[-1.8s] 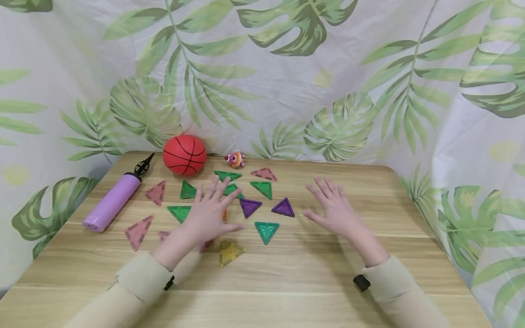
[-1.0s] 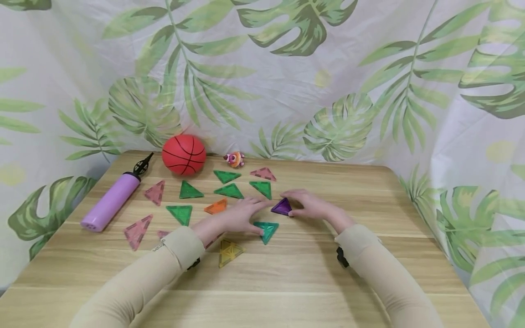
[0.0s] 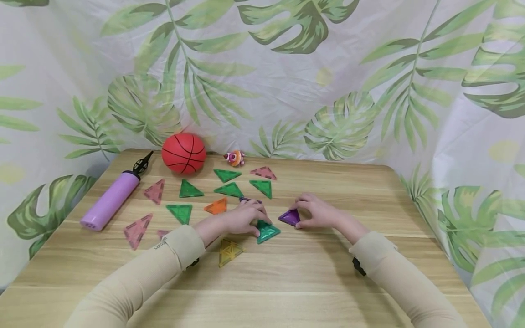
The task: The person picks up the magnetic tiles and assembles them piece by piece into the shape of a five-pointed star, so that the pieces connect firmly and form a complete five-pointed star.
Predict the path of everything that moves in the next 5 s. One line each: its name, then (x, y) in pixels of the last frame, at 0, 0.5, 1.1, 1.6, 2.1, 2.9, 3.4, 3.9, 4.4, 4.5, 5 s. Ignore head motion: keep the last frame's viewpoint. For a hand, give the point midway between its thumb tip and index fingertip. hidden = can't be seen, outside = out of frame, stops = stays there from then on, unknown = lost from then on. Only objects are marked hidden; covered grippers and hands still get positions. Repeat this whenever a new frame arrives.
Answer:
purple triangle tile: (290, 218) (292, 231) (290, 234) (291, 235) (290, 232) (292, 225) (292, 225) (295, 226) (299, 224) stops
teal triangle tile: (267, 231) (268, 227) (278, 226) (276, 227) (276, 224) (280, 219) (279, 218) (282, 220) (286, 218) stops
purple triangle tile: (244, 200) (244, 200) (244, 200) (254, 205) (249, 206) (256, 218) (267, 224) (268, 224) (274, 221) stops
left hand: (257, 228) (257, 225) (267, 225) (253, 209) (242, 209) (245, 219) (256, 224) (240, 208) (213, 203) stops
right hand: (284, 217) (285, 228) (284, 231) (284, 230) (280, 226) (278, 220) (278, 220) (280, 222) (285, 220) (285, 219) unknown

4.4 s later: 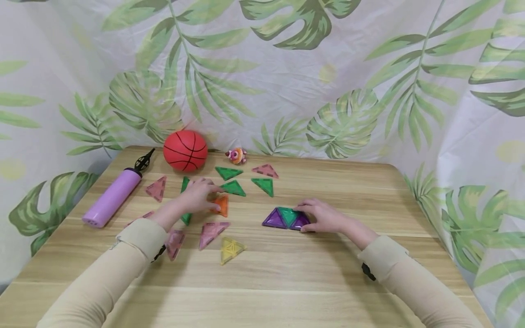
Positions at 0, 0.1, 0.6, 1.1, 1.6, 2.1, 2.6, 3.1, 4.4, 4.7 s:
orange triangle tile: (221, 206) (221, 205) (222, 204) (231, 203) (263, 227) (270, 233) stops
left hand: (215, 201) (214, 202) (215, 203) (222, 193) (249, 218) (254, 226) (251, 223) (225, 236) (228, 244) (229, 252)

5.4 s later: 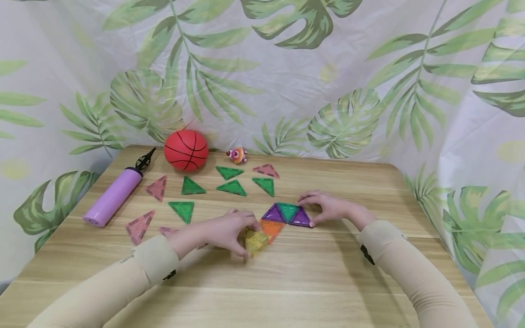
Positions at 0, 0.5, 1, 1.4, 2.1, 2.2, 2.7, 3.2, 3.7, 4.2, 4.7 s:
yellow triangle tile: (255, 241) (290, 247) (294, 246) (302, 238) (306, 236) (307, 236) stops
green triangle tile: (266, 184) (266, 184) (266, 184) (266, 184) (266, 184) (266, 184) (266, 184) (266, 184) (264, 184) (266, 195) (267, 195)
left hand: (246, 243) (280, 250) (281, 235) (285, 229) (265, 216) (260, 210) (236, 186) (228, 184) (228, 188) (227, 192) (225, 192)
right hand: (293, 215) (293, 214) (293, 214) (293, 213) (297, 215) (299, 216) (295, 210) (267, 188) (260, 188) (258, 196) (257, 196)

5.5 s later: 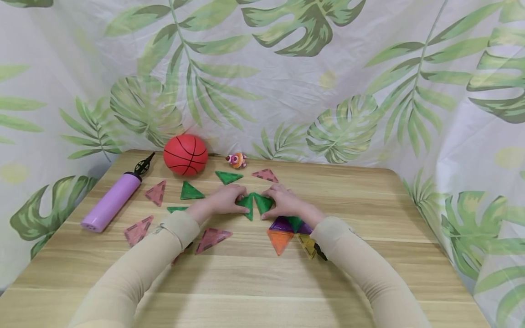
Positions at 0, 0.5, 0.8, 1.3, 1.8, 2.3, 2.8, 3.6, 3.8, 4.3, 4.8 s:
green triangle tile: (228, 177) (228, 177) (230, 178) (230, 177) (233, 182) (241, 186) (250, 188) (256, 187) stops
left hand: (238, 204) (238, 201) (224, 181) (219, 177) (221, 182) (229, 185) (238, 186) (245, 183) (247, 183) (242, 184) (218, 189)
right hand: (252, 205) (251, 205) (252, 206) (254, 205) (264, 182) (268, 185) (268, 187) (264, 182) (261, 183) (259, 183) (239, 194)

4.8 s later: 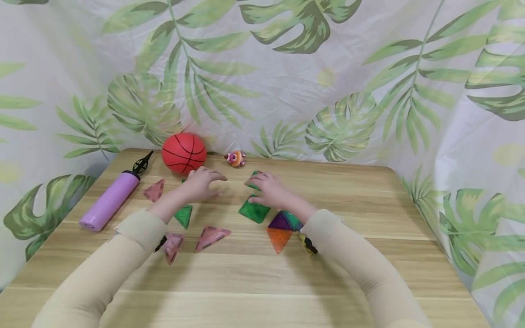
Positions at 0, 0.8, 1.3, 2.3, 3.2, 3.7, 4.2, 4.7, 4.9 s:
pink triangle tile: (211, 236) (209, 237) (229, 238) (241, 239) (245, 242) stops
pink triangle tile: (172, 245) (172, 247) (180, 249) (200, 244) (216, 241) (228, 243) stops
green triangle tile: (185, 215) (185, 215) (185, 215) (185, 215) (185, 215) (185, 215) (186, 214) (193, 214) (202, 212)
left hand: (216, 187) (175, 233) (178, 242) (195, 238) (209, 237) (222, 238) (193, 214) (187, 216) (197, 216)
right hand: (238, 192) (215, 243) (232, 246) (234, 245) (235, 242) (230, 242) (231, 242) (234, 245) (235, 245)

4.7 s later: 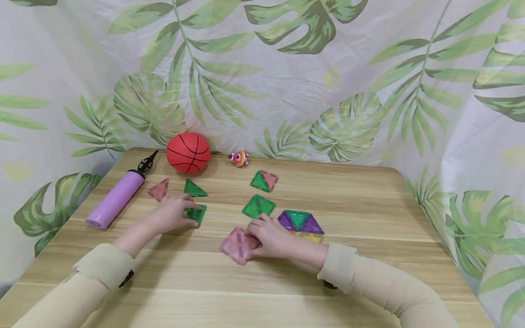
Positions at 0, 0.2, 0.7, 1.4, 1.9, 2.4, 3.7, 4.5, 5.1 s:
green triangle tile: (197, 214) (206, 213) (219, 210) (220, 210) (225, 205) (226, 205) (224, 204) (229, 201) (228, 201)
green triangle tile: (194, 189) (194, 189) (194, 189) (195, 194) (202, 204) (215, 207) (213, 205) (217, 202) (216, 201)
pink triangle tile: (159, 190) (159, 190) (159, 190) (159, 190) (159, 190) (159, 190) (162, 193) (178, 200) (193, 214)
left hand: (191, 215) (201, 215) (210, 206) (189, 195) (196, 205) (208, 209) (157, 199) (170, 203) (182, 213)
right hand: (238, 245) (238, 244) (233, 231) (218, 220) (223, 215) stops

